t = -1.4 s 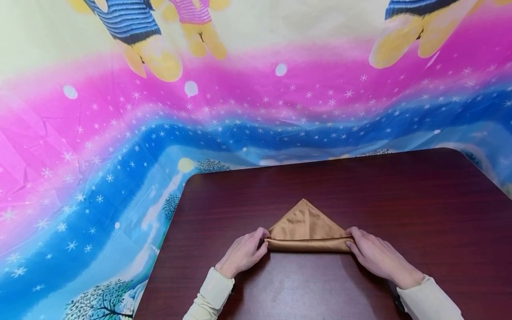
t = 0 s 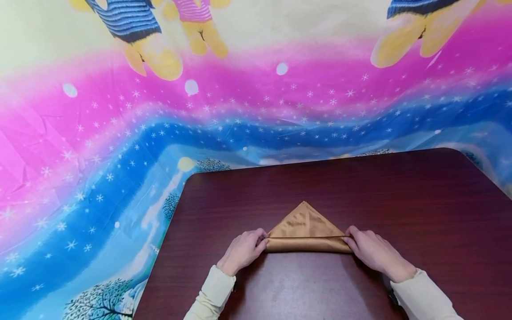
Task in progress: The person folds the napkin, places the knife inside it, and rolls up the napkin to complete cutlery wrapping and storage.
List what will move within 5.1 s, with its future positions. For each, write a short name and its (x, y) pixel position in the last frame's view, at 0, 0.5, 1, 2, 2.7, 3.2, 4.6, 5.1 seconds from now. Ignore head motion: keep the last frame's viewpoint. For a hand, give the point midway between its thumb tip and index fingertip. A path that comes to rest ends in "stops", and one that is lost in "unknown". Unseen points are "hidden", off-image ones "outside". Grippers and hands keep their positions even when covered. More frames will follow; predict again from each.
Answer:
left hand: (270, 241) (270, 243) (272, 247) (269, 243) (269, 237) (268, 238) (269, 245) (274, 252)

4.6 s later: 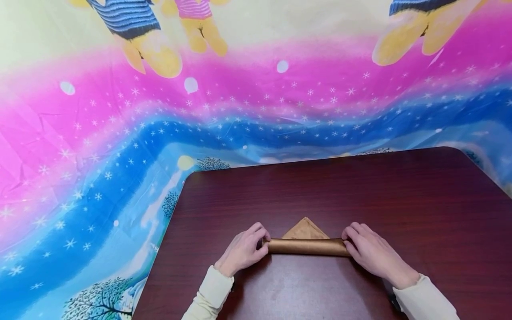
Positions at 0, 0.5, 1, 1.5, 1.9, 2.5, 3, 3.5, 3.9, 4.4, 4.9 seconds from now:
left hand: (269, 244) (274, 251) (270, 246) (270, 237) (269, 234) (268, 233) (268, 235) (271, 240) (271, 243) (272, 239) (272, 232)
right hand: (348, 242) (348, 250) (348, 247) (347, 240) (346, 235) (345, 235) (346, 238) (346, 239) (347, 238) (346, 235) (345, 228)

